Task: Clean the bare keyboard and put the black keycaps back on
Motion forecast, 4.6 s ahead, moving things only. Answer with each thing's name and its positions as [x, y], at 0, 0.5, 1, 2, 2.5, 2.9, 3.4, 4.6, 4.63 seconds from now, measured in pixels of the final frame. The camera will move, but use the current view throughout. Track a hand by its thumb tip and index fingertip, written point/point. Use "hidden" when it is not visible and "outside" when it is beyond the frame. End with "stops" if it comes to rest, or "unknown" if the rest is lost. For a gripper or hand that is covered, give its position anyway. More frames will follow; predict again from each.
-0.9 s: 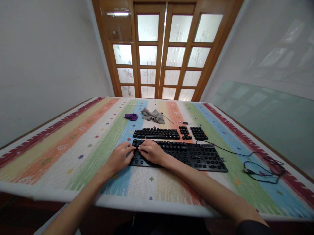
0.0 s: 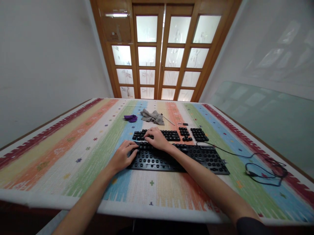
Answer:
black keycaps: hidden hidden [143, 130] [143, 131] [144, 145] [144, 150] [144, 150] hidden hidden
left hand: [136, 150]/[140, 148] [140, 154]/[142, 153] [137, 150]/[139, 150] [136, 146]/[138, 141] [142, 150]/[144, 147] [142, 152]/[144, 152] [141, 153]/[143, 151] [143, 155]/[145, 155] [143, 155]/[145, 155]
right hand: [146, 138]/[144, 139] [146, 130]/[144, 130] [145, 130]/[143, 131] [143, 132]/[143, 130] [145, 148]/[144, 148] [144, 152]/[144, 153] [147, 153]/[145, 153] [145, 156]/[146, 157] [145, 156]/[146, 157]

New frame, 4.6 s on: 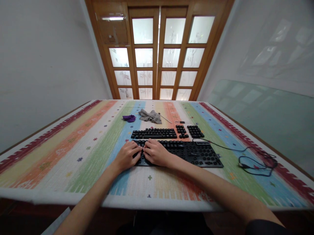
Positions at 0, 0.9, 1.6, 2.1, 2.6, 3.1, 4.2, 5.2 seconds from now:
black keycap: hidden hidden hidden hidden [146, 129] [148, 127] [148, 147] [149, 147]
black keycap: hidden hidden hidden hidden [150, 129] [150, 128] [154, 142] [151, 148]
left hand: [141, 152]/[143, 152] [141, 152]/[142, 153] [141, 151]/[142, 152] [143, 132]/[145, 130] [143, 128]/[147, 130] [147, 128]/[148, 130] [148, 151]/[150, 152] [148, 150]/[150, 149]
right hand: [143, 153]/[145, 154] [142, 153]/[144, 154] [144, 152]/[145, 154] [152, 130]/[151, 131] [151, 128]/[150, 129] [150, 128]/[150, 129] [154, 144]/[154, 144] [152, 150]/[151, 151]

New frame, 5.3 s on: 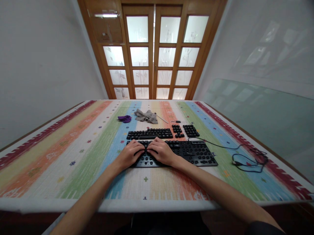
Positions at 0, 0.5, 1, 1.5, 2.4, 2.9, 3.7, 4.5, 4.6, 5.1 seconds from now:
black keycap: hidden hidden hidden hidden hidden hidden hidden [153, 126] [155, 126] [161, 142]
left hand: [144, 151]/[146, 151] [144, 150]/[146, 150] [144, 150]/[147, 151] [144, 151]/[146, 153] [144, 154]/[145, 155] [145, 154]/[149, 150] [146, 132]/[149, 130] [148, 128]/[150, 128] [149, 128]/[150, 127] [149, 133]/[151, 128]
right hand: [147, 151]/[147, 152] [147, 150]/[147, 152] [148, 150]/[147, 152] [149, 150]/[148, 153] [147, 150]/[148, 152] [147, 153]/[148, 154] [153, 129]/[152, 129] [153, 127]/[152, 127] [155, 127]/[155, 127] [162, 143]/[162, 143]

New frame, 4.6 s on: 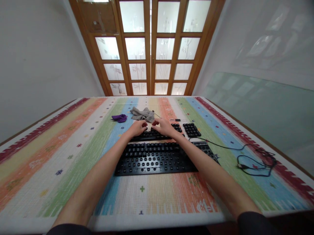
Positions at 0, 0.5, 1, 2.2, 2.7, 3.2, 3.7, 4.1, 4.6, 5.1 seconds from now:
black keycap: [146, 127] [146, 133] [150, 151] [150, 152] hidden hidden hidden hidden hidden hidden
black keycap: [152, 126] [159, 145] [153, 152] [152, 153] [152, 153] hidden hidden hidden hidden hidden
left hand: [145, 128]/[147, 127] [146, 135]/[148, 130] [148, 156]/[153, 155] [150, 157]/[150, 159] [150, 158]/[154, 156] stops
right hand: [153, 127]/[152, 127] [160, 147]/[160, 147] [155, 155]/[154, 155] [154, 156]/[151, 157] [154, 156]/[150, 157] [154, 156]/[150, 157] [155, 155]/[152, 156] [154, 155]/[152, 157] [154, 155]/[151, 157] [152, 159]/[153, 159]

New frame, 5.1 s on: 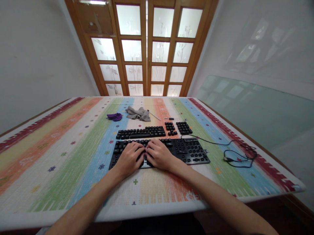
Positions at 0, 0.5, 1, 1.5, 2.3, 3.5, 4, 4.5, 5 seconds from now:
black keycaps: hidden hidden hidden hidden [146, 128] [146, 127] [145, 127] [146, 121] [149, 131]
left hand: [144, 153]/[147, 152] [143, 153]/[146, 152] [144, 154]/[147, 152] [144, 156]/[149, 153] [144, 155]/[148, 152] [144, 155]/[149, 152] [144, 155]/[149, 152] [144, 154]/[148, 149] [147, 142]/[148, 132]
right hand: [146, 154]/[146, 155] [148, 152]/[147, 155] [149, 155]/[148, 156] [154, 134]/[150, 136] [148, 127]/[146, 128] [147, 128]/[145, 128] [147, 128]/[146, 127] [147, 126]/[145, 122] [150, 136]/[149, 130]

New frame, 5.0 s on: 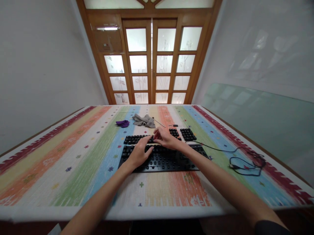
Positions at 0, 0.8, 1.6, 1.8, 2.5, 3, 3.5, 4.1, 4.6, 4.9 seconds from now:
black keycaps: [154, 136] [157, 149] [158, 152] [157, 152] [157, 151] [157, 151] hidden hidden hidden hidden
left hand: [152, 147]/[153, 137] [155, 155]/[157, 152] [155, 156]/[158, 153] [155, 156]/[158, 154] [155, 157]/[158, 158] [155, 157]/[158, 156] [155, 158]/[161, 154] [155, 158]/[160, 156] [155, 159]/[161, 156] [156, 159]/[160, 158]
right hand: [155, 142]/[154, 136] [159, 153]/[158, 151] [161, 156]/[158, 153] [161, 155]/[157, 152] [161, 154]/[159, 153] [160, 154]/[158, 154] [161, 154]/[160, 154] [160, 153]/[159, 154] [162, 154]/[161, 158] [162, 154]/[159, 157]

